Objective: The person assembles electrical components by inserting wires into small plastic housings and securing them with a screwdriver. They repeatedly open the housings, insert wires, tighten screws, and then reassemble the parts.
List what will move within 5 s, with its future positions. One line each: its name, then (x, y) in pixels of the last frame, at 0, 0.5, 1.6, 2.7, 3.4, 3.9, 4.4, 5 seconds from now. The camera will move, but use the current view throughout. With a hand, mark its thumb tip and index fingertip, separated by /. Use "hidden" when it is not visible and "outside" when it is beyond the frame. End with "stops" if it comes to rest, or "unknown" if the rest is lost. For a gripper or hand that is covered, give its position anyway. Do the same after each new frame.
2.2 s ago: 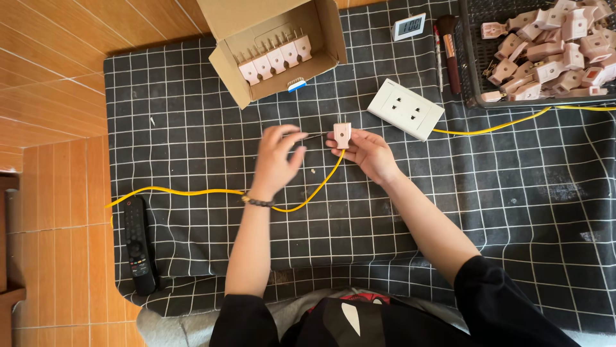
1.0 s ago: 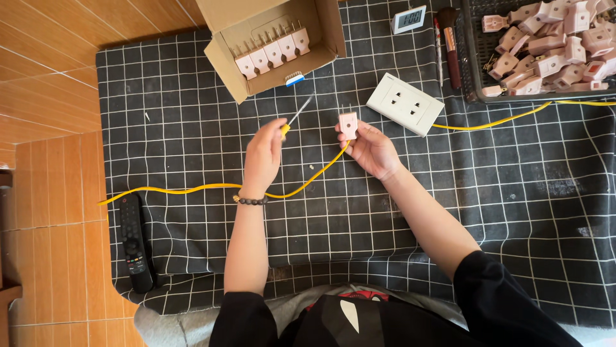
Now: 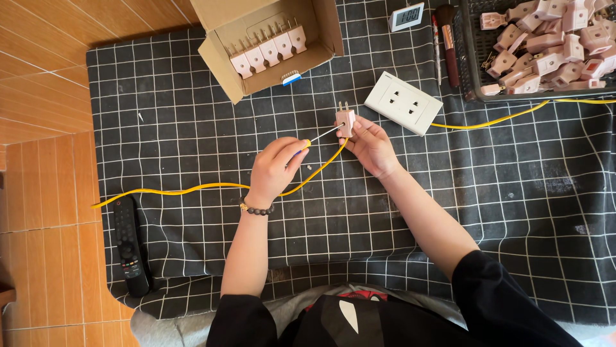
yellow and blue screwdriver: (309, 143) (304, 143) (305, 139) (289, 142) stops
pink plug cover half: (344, 123) (341, 128) (343, 126) (343, 127) (318, 141) hidden hidden hidden
pink plug base half: (347, 123) (346, 127) (348, 125) (348, 128) (338, 133) (346, 127) (362, 121) (356, 133)
metal plug prong: (346, 107) (342, 113) (344, 109) (349, 111) (340, 119) (342, 117) (341, 116) (333, 112)
metal plug prong: (340, 108) (338, 113) (341, 110) (343, 111) (334, 119) (338, 118) (333, 117) (325, 113)
left hand: (304, 150)/(306, 144) (299, 142)/(299, 134) (295, 145)/(297, 127) (285, 147)/(285, 137) (325, 153)/(318, 125) (332, 163)/(327, 159) (328, 159)/(324, 159) (324, 156)/(320, 156)
right hand: (355, 124)/(343, 114) (348, 128)/(343, 114) (350, 126)/(347, 112) (353, 128)/(340, 117) (343, 134)/(331, 123) (348, 131)/(341, 114) (356, 123)/(358, 113) (376, 116)/(370, 113)

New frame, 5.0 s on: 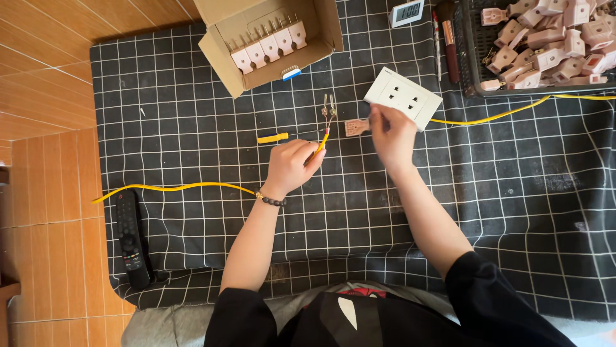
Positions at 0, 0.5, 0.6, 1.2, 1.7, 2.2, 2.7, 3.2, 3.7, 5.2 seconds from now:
yellow and blue screwdriver: (287, 136) (287, 136) (287, 136) (288, 123) (304, 141) (308, 141) (308, 140) (308, 144) (307, 143) (323, 165)
pink plug base half: (356, 127) (346, 140) stops
metal plug prong: (333, 106) (334, 107) (346, 113) (355, 118) (354, 122) (351, 121) (352, 122) (351, 122) (350, 120) (351, 125)
metal plug prong: (325, 107) (327, 108) (339, 113) (343, 115) (343, 121) (344, 122) (346, 126) (345, 125) (345, 123) (341, 119)
left hand: (324, 150)/(320, 150) (326, 151)/(322, 149) (330, 154)/(327, 152) (275, 133)/(281, 120) (303, 145)/(302, 137) (305, 147)/(305, 138) (298, 143)/(303, 138) (295, 138)/(302, 144) (301, 141)/(302, 148) (334, 178)/(325, 141)
right hand: (376, 110)/(371, 107) (357, 121)/(350, 114) (354, 119)/(347, 114) (357, 116)/(349, 114) (355, 119)/(349, 120) (350, 120)/(345, 121) (352, 123)/(351, 122) (351, 122)/(349, 121) (351, 120)/(349, 118) (359, 118)/(351, 116)

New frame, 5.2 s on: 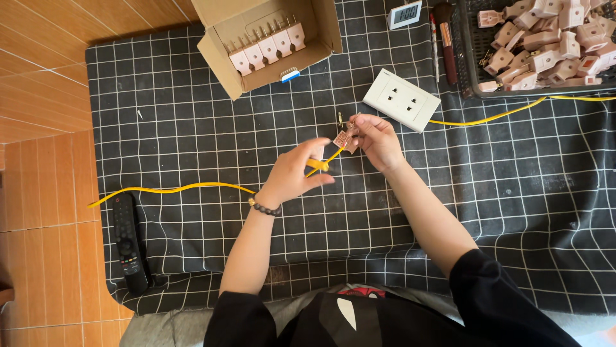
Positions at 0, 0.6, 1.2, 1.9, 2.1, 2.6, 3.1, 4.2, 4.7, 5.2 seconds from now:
yellow and blue screwdriver: (323, 166) (307, 146) (306, 145) (308, 141) (309, 145) (309, 141) (307, 143) (279, 128) stops
metal plug prong: (350, 126) (350, 126) (350, 126) (351, 125) (350, 125) (351, 124) (350, 124) (352, 129) (347, 132) (342, 143)
left hand: (334, 179)/(325, 142) (303, 150)/(304, 143) (301, 149)/(304, 144) (297, 146)/(304, 142) (293, 139)/(301, 140) (298, 147)/(304, 136) (296, 140)/(303, 139) (323, 154)/(326, 150) (320, 149)/(322, 140) (305, 139)/(312, 135)
right hand: (358, 119)/(350, 117) (355, 121)/(349, 122) (350, 125)/(347, 124) (353, 122)/(351, 121) (353, 123)/(350, 122) (353, 122)/(350, 121) (353, 121)/(349, 121) (356, 122)/(350, 122) (357, 122)/(354, 125) (347, 134)/(346, 133)

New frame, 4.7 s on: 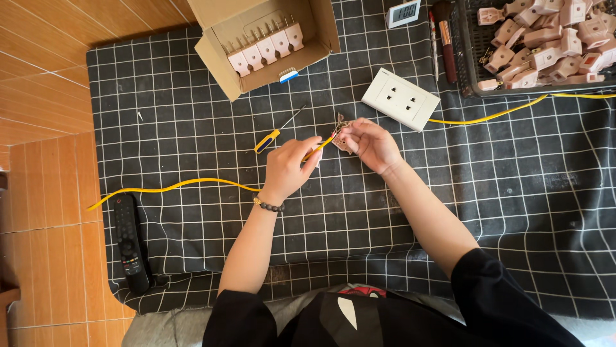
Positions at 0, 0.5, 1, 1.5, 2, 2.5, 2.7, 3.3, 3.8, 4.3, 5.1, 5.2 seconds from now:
yellow and blue screwdriver: (279, 131) (279, 131) (279, 131) (279, 131) (279, 131) (279, 131) (279, 131) (276, 130) (295, 129) (310, 145) stops
pink plug base half: (344, 142) (344, 142) (344, 141) (344, 141) (334, 151) (332, 155) (332, 155) (344, 135) (346, 131) (346, 129) (351, 125) (351, 124)
metal plug prong: (346, 132) (341, 143) (328, 153) (325, 148) (325, 152) (325, 154) (324, 156) (337, 138) (340, 121) stops
left hand: (319, 150)/(321, 141) (304, 139)/(311, 136) (320, 151)/(324, 150) (315, 145)/(320, 145) (316, 148)/(323, 150) (318, 149)/(324, 153) (320, 149)/(323, 154) (270, 138)/(270, 125) (295, 139)/(288, 127) (305, 151)/(308, 144) stops
right hand: (356, 123)/(354, 126) (346, 135)/(345, 134) (332, 150)/(327, 137) (336, 147)/(341, 136) (328, 160)/(327, 150) (326, 164)/(324, 152) (327, 159)/(325, 151) (339, 131)/(337, 126) (344, 126)/(341, 120) (344, 127)/(342, 119) (347, 128)/(350, 116) (348, 128)/(351, 116)

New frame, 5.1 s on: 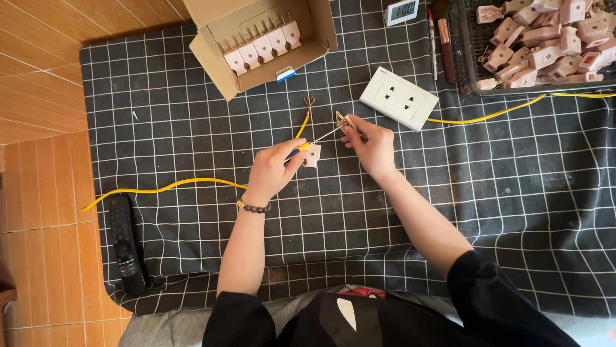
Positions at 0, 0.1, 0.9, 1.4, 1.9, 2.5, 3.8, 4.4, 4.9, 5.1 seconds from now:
yellow and blue screwdriver: (310, 145) (310, 144) (312, 142) (311, 139) (309, 142) (311, 142) (284, 127) (277, 129) (273, 132) (273, 132)
pink plug cover half: (312, 155) (312, 155) (312, 155) (312, 155) (312, 155) (312, 155) (312, 155) (312, 155) (310, 158) (299, 156)
pink plug base half: (348, 124) (349, 124) (351, 124) (352, 122) (349, 125) (351, 124) (358, 116) (332, 142) stops
metal plug prong: (341, 118) (340, 117) (343, 116) (344, 115) (340, 117) (342, 116) (356, 103) (325, 134) stops
metal plug prong: (337, 120) (337, 120) (337, 120) (337, 120) (337, 120) (337, 120) (337, 120) (326, 134) (318, 146) (318, 148)
left hand: (304, 152)/(306, 142) (305, 151)/(305, 142) (308, 152)/(306, 125) (300, 149)/(308, 129) (296, 147)/(294, 120) (300, 147)/(303, 122) (281, 132)/(278, 119) (280, 135)/(279, 123) (320, 164)/(319, 157) (310, 153)/(305, 152)
right hand: (345, 127)/(348, 115) (346, 127)/(348, 116) (348, 127)/(350, 114) (349, 126)/(352, 113) (347, 128)/(349, 115) (349, 126)/(352, 113) (358, 114)/(359, 108) (330, 140)/(327, 135) stops

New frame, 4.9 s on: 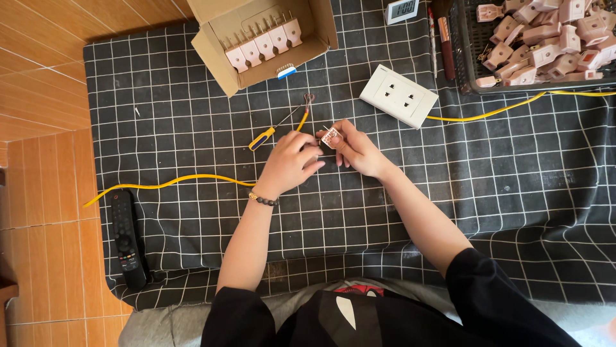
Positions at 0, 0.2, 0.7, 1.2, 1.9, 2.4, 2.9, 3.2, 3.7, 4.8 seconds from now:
yellow and blue screwdriver: (274, 128) (274, 128) (274, 128) (274, 128) (274, 128) (274, 128) (274, 128) (274, 128) (273, 130) (305, 140)
pink plug cover half: (311, 154) (300, 152) hidden hidden hidden hidden hidden (298, 160) stops
pink plug base half: (332, 137) (331, 138) (341, 128) (342, 125) (332, 136) (331, 141) (332, 144) (334, 136) (351, 118) (345, 120)
metal plug prong: (326, 129) (326, 130) (340, 116) (338, 114) (324, 129) (323, 133) (321, 138) (326, 129) (347, 109) (339, 111)
metal plug prong: (319, 143) (319, 145) hidden hidden (319, 142) (325, 146) (322, 146) (323, 137) (341, 114) (334, 117)
left hand: (321, 161)/(319, 154) (311, 150)/(306, 150) (323, 158)/(329, 155) (326, 159)/(324, 157) (312, 146)/(318, 141) (314, 145)/(319, 144) (311, 146)/(318, 146) (301, 138)/(309, 136) (266, 141)/(262, 128) (301, 146)/(298, 141)
right hand: (332, 135)/(329, 135) (332, 137)/(328, 136) (343, 124)/(337, 122) (341, 124)/(337, 120) (327, 149)/(321, 129) (326, 154)/(319, 135) (325, 152)/(321, 138) (329, 141)/(325, 132) (347, 118)/(345, 110) (341, 123)/(342, 111)

